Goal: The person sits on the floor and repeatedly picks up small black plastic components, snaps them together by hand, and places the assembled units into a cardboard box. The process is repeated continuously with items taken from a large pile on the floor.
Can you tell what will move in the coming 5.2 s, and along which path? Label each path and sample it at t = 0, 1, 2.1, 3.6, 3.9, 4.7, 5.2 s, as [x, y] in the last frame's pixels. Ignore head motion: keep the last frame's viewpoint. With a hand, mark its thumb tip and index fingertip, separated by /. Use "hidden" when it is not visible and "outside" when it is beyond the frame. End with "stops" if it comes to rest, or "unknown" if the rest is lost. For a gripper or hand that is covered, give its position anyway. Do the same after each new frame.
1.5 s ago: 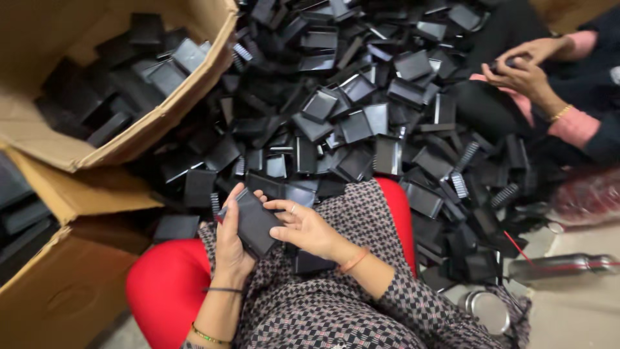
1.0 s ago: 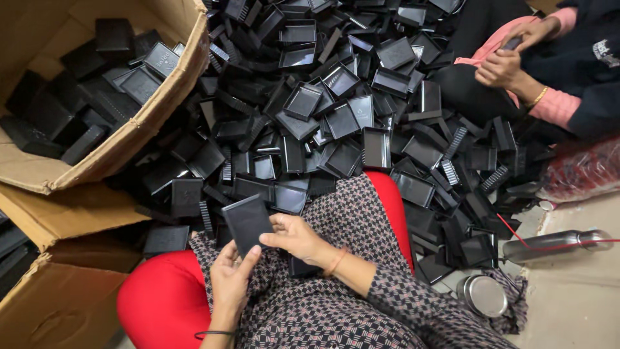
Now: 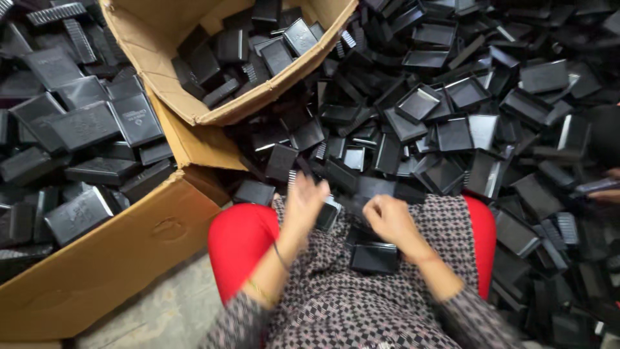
black plastic case half: [374, 258] [374, 258] [374, 258] [318, 227] [323, 216] [310, 228] [222, 89]
black plastic case half: hidden hidden hidden [303, 242] [304, 229] [307, 230] [223, 84]
left hand: [326, 186]/[309, 169] [289, 190]/[314, 189] [269, 102]/[213, 88] [280, 204]/[306, 195] [271, 203]/[301, 191] [308, 217]/[303, 192] [209, 201]/[210, 181]
right hand: [365, 210]/[367, 213] [323, 225]/[332, 192] [361, 232]/[363, 218] [323, 239]/[330, 214] [322, 239]/[324, 213] [326, 234]/[319, 225] [273, 130]/[277, 108]

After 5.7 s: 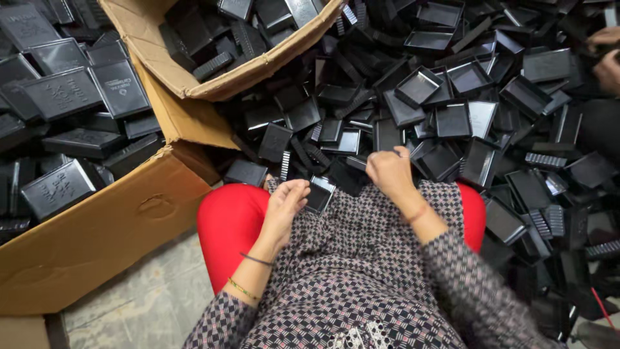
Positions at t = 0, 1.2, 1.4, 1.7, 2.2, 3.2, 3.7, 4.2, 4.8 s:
black plastic case half: hidden [320, 178] [325, 162] [333, 157] [317, 177] hidden hidden hidden hidden
black plastic case half: [318, 195] [297, 200] [316, 190] [320, 177] [318, 179] hidden hidden hidden hidden
black plastic case half: hidden hidden hidden hidden hidden [268, 168] [303, 181] [311, 176] [242, 76]
black plastic case half: hidden hidden hidden hidden hidden [310, 192] [313, 174] [314, 174] [242, 76]
left hand: [297, 186]/[302, 184] [296, 169]/[302, 168] [316, 157]/[322, 155] [294, 140]/[326, 144] [288, 153]/[299, 164] [255, 151]/[248, 137] [297, 159]/[304, 163] [277, 143]/[306, 143] [226, 62]/[214, 71]
right hand: [368, 167]/[373, 164] [330, 171]/[328, 167] [330, 173]/[341, 147] [332, 178]/[338, 153] [321, 205]/[326, 184] [314, 192]/[319, 184] [318, 194]/[327, 173] [316, 200]/[321, 171] [319, 167]/[326, 153]

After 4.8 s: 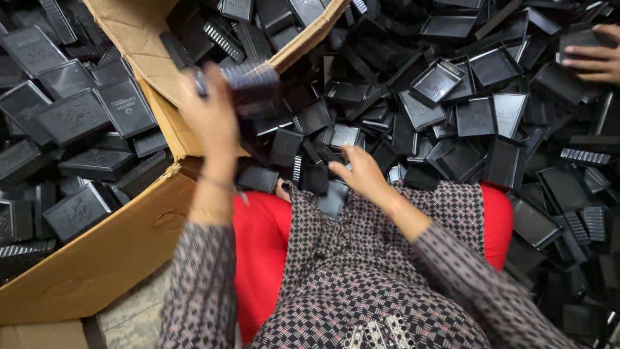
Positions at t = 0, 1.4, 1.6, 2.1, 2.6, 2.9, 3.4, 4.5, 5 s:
black plastic case: hidden [347, 170] [342, 178] [319, 185] [316, 180] hidden hidden hidden hidden
black plastic case: hidden hidden hidden hidden hidden hidden [301, 195] [326, 189] [279, 135]
left hand: [224, 78]/[214, 86] [339, 170]/[338, 173] [305, 160]/[325, 157] [314, 170]/[307, 150] [314, 175]/[304, 157] [250, 52]/[176, 26] [294, 175]/[288, 163] [286, 158]/[317, 156] [251, 115]/[243, 125]
right hand: [329, 171]/[337, 155] [347, 197]/[375, 156] [345, 200]/[366, 159] [328, 210]/[334, 176] [347, 200]/[351, 186] [402, 145]/[417, 145] [321, 203]/[325, 195] [323, 214]/[325, 179] [336, 196]/[335, 176]

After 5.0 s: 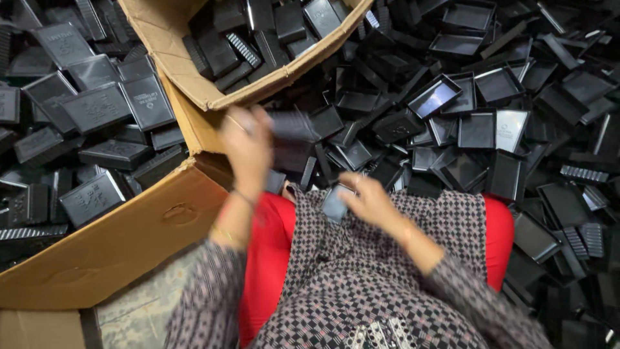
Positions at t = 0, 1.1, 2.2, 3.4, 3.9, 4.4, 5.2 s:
black plastic case: [288, 138] [237, 75] stops
black plastic case half: hidden [327, 172] [330, 202] hidden hidden hidden hidden
black plastic case half: hidden [299, 232] [328, 206] hidden hidden hidden hidden
black plastic case: hidden hidden hidden [337, 201] [336, 199] [299, 230] [327, 185]
left hand: [263, 116]/[255, 125] [294, 195]/[301, 200] [309, 175]/[316, 187] [320, 176]/[308, 166] [319, 186]/[326, 178] [291, 198]/[302, 195] [290, 156]/[317, 148]
right hand: [339, 200]/[339, 181] [334, 180]/[334, 164] [336, 223]/[341, 200] [357, 171]/[365, 155] [344, 184]/[347, 170] [336, 185]/[340, 177] [330, 209]/[338, 178]

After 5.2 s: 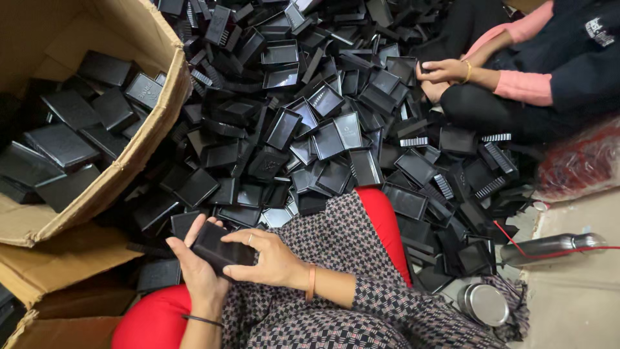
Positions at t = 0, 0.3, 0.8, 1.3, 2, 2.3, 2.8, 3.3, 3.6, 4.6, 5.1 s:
black plastic case: [223, 249] [220, 248] [201, 230] hidden hidden hidden hidden hidden hidden hidden hidden
black plastic case: hidden hidden hidden hidden [254, 239] [238, 236] [232, 238] [134, 183] outside hidden hidden
black plastic case: hidden hidden hidden hidden hidden hidden hidden hidden hidden [252, 258] [220, 308]
left hand: [169, 242]/[199, 217] [211, 236]/[201, 220] [193, 218]/[177, 201] [242, 215]/[258, 223] [230, 229]/[257, 228] [193, 232]/[210, 207] [226, 230]/[214, 212] [73, 201]/[101, 173] [176, 206]/[194, 208] [224, 242]/[238, 240] [146, 304]/[185, 269]
right hand: [231, 274]/[227, 240] [230, 279]/[226, 242] [253, 243]/[252, 226] [286, 242]/[288, 240] [280, 253]/[262, 234] [241, 255]/[239, 223] [245, 258]/[240, 229] [264, 221]/[262, 208] [267, 211]/[268, 204] [256, 247]/[256, 230] [236, 339]/[226, 286]

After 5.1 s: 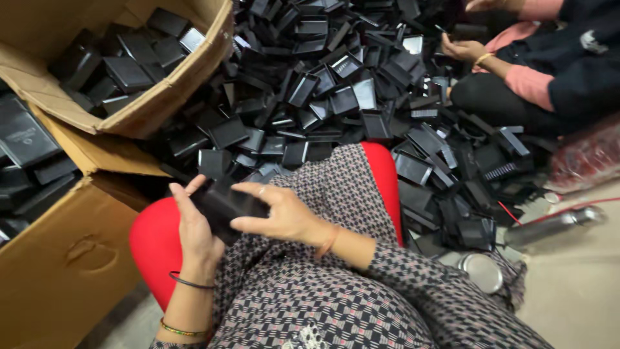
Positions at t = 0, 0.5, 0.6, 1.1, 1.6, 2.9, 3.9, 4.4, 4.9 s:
black plastic case: [231, 207] [198, 218] [203, 219] [242, 217] hidden hidden hidden hidden hidden
bunch of black plastic case halves: hidden hidden hidden hidden hidden hidden [286, 108] [272, 141] [272, 141]
left hand: [172, 188]/[206, 176] [189, 206]/[178, 179] [195, 209]/[179, 181] [225, 207]/[234, 207] [149, 54]/[125, 42] [363, 205]/[370, 192] [274, 132]/[265, 121] [224, 198]/[205, 190] [238, 221]/[230, 218]
right hand: [239, 225]/[238, 186] [227, 230]/[220, 203] [228, 226]/[220, 212] [258, 206]/[251, 199] [316, 167]/[321, 148] [446, 191]/[429, 196] [316, 99]/[312, 88] [339, 120]/[344, 109] [333, 169]/[340, 153]

